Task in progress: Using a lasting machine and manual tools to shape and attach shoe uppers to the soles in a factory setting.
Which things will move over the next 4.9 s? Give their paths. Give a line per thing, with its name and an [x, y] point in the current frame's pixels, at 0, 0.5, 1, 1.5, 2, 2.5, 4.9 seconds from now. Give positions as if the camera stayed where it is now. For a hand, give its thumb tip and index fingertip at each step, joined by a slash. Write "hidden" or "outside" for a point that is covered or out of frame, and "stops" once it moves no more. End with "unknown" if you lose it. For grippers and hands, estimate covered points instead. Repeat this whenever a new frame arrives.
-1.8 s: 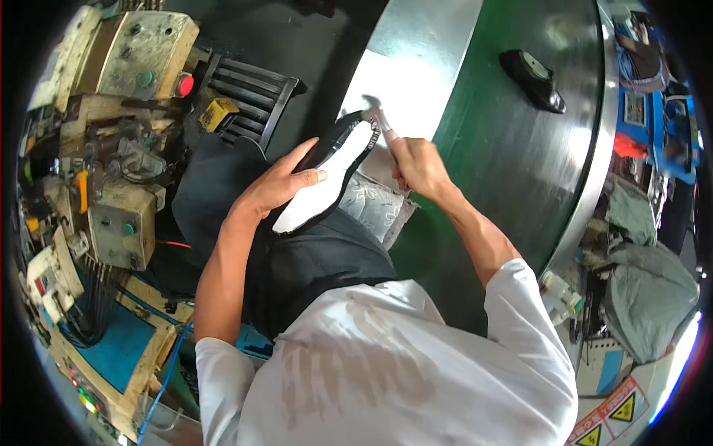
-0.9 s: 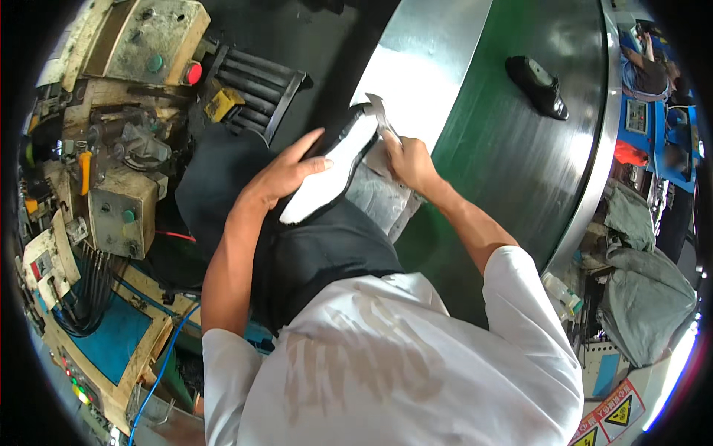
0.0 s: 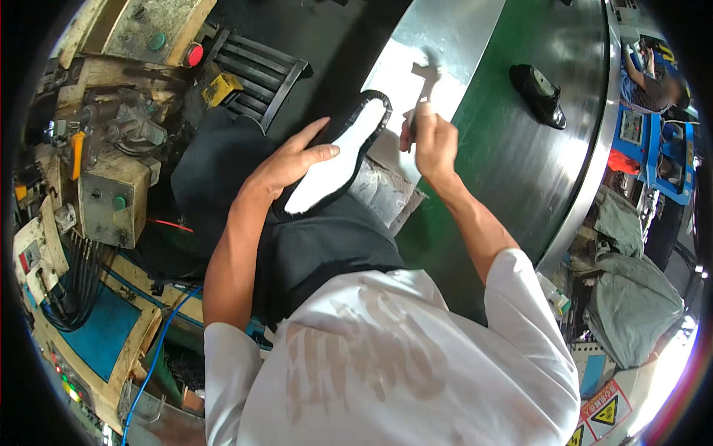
black shoe with white insole: [338, 155] [334, 157] [335, 157] [288, 133] [227, 234] [220, 332] hidden
metal lasting pliers: [426, 89] [390, 99] [412, 133] [404, 141] [417, 142] stops
black shoe with white insole: [538, 96] [538, 96] [538, 96] [538, 96] [538, 96] hidden [515, 112]
left hand: [338, 149]/[330, 125] [335, 147]/[325, 122] [336, 147]/[333, 127] [302, 195]/[246, 144] [234, 272]/[197, 227] [224, 334]/[214, 342] [273, 186]/[277, 175]
right hand: [411, 105]/[406, 132] [399, 113]/[409, 131] [411, 131]/[419, 120] [396, 143]/[413, 125] [180, 153]/[179, 140] [229, 156]/[235, 150] [508, 126]/[525, 122]

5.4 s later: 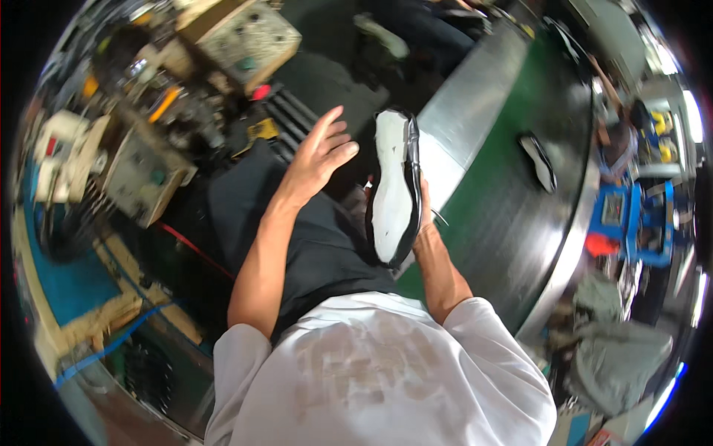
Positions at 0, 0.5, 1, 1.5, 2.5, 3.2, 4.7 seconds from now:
black shoe with white insole: [394, 187] [266, 230] [262, 230] [264, 233] [279, 229] [275, 220] [264, 213]
left hand: [349, 147]/[339, 115] [238, 190]/[232, 173] [239, 183]/[235, 171] [243, 181]/[240, 177] [261, 184]/[257, 168] [252, 196]/[257, 176] [238, 177]/[237, 170]
right hand: [421, 172]/[382, 171] [264, 187]/[260, 155] [265, 173]/[261, 165] [263, 179]/[260, 162] [279, 185]/[279, 160] [281, 204]/[283, 158] [313, 259]/[282, 235]

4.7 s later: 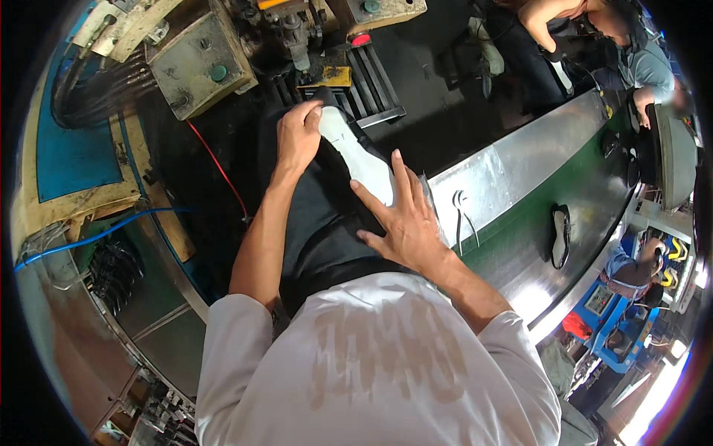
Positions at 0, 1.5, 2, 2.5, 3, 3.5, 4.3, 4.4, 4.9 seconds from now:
black shoe with white insole: [356, 162] outside outside outside outside outside outside stops
left hand: [319, 109]/[319, 102] [293, 129]/[285, 114] [292, 128]/[285, 112] [289, 127]/[283, 114] [288, 129]/[284, 113] [288, 131]/[286, 114] [100, 72]/[95, 66] [100, 76]/[95, 69] [94, 82]/[91, 76]
right hand: [367, 227]/[352, 190] outside [257, 17]/outside [262, 14]/outside outside outside [308, 118]/[319, 97] [304, 116]/[313, 102] [294, 120]/[303, 120]

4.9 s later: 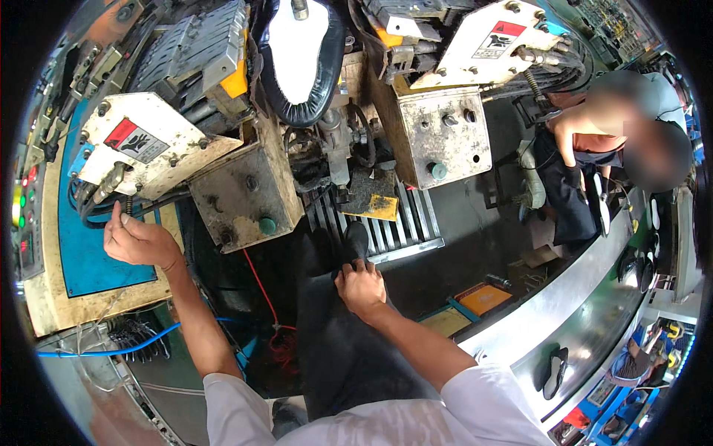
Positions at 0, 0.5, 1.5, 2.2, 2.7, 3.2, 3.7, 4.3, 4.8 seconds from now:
metal lasting pliers: hidden hidden hidden [479, 366] [496, 356] [443, 342] [445, 358] [412, 349] [396, 341]
black shoe with white insole: [299, 61] [299, 61] [299, 61] [299, 61] [299, 61] [335, 169] [384, 379] [369, 372] [368, 370]
left hand: [122, 214]/[117, 201] [121, 215]/[116, 203] [127, 209]/[119, 195] [168, 234]/[155, 210] [260, 143]/[267, 128] [316, 155]/[302, 116] [376, 357]/[345, 324] [373, 323]/[351, 287] [375, 327]/[352, 290]
right hand: [340, 276]/[348, 273] [346, 274]/[352, 271] [372, 273]/[377, 260] [469, 350]/[481, 345] [496, 342]/[492, 334] [417, 344]/[416, 331] [439, 358]/[442, 351] [414, 351]/[420, 345] [407, 344]/[414, 343]

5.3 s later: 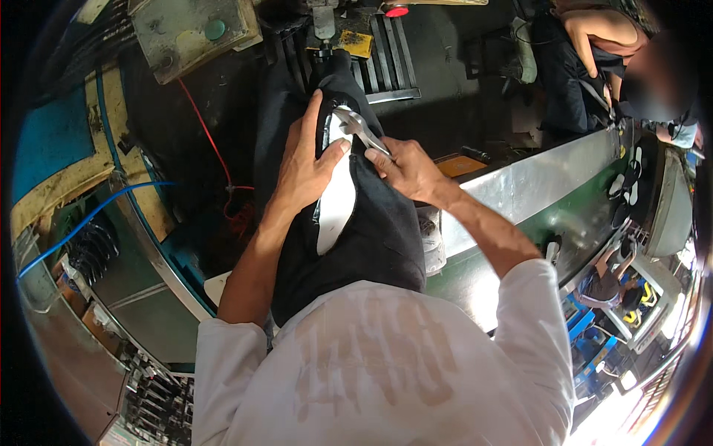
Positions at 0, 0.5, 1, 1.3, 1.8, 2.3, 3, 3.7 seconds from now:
metal lasting pliers: [362, 130] [376, 119] [353, 123] [349, 118] [365, 81] [352, 172] [353, 166] [323, 97]
black shoe with white insole: [334, 178] [335, 178] [333, 184] [336, 191] [331, 188] [325, 197] [327, 188] [322, 186]
left hand: [342, 145]/[316, 94] [331, 109]/[321, 89] [345, 142]/[310, 98] [329, 189]/[300, 154] [338, 205]/[302, 156] [344, 222]/[299, 161] [339, 195]/[296, 152] [338, 207]/[296, 158]
right hand: [367, 152]/[383, 163] [387, 137]/[404, 144] [364, 141]/[379, 137] [385, 132]/[388, 109] [384, 127]/[388, 113] [388, 194]/[390, 178] [394, 170]/[397, 157] [380, 111]/[380, 96]

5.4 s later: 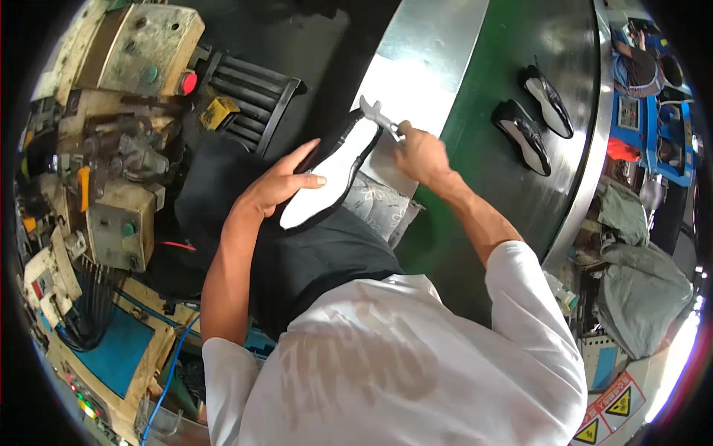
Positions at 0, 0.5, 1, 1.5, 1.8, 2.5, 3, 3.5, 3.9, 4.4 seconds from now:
metal lasting pliers: [382, 119] [404, 129] [405, 146] stops
black shoe with white insole: [331, 171] [311, 181] [239, 229] [201, 302] [238, 358] [195, 352] [195, 348] hidden hidden hidden
black shoe with white insole: [521, 137] [521, 137] [521, 137] [521, 137] [521, 137] [521, 137] [521, 137] [521, 137] [510, 146] [489, 153]
left hand: [324, 180]/[320, 144] [295, 195]/[299, 158] [254, 263]/[207, 228] [242, 315]/[206, 322] [249, 356]/[231, 367] [204, 342]/[186, 346] [213, 339]/[200, 337] [211, 223]/[203, 211] [201, 224]/[197, 210] [287, 164]/[288, 144]
right hand: [401, 148]/[404, 132] [402, 148]/[417, 136] [218, 177]/[219, 142] [213, 228]/[207, 215] [223, 190]/[223, 189] [222, 177]/[225, 175] [229, 180]/[229, 178] [428, 113]/[428, 102] [523, 178]/[544, 153] [484, 161]/[497, 149]

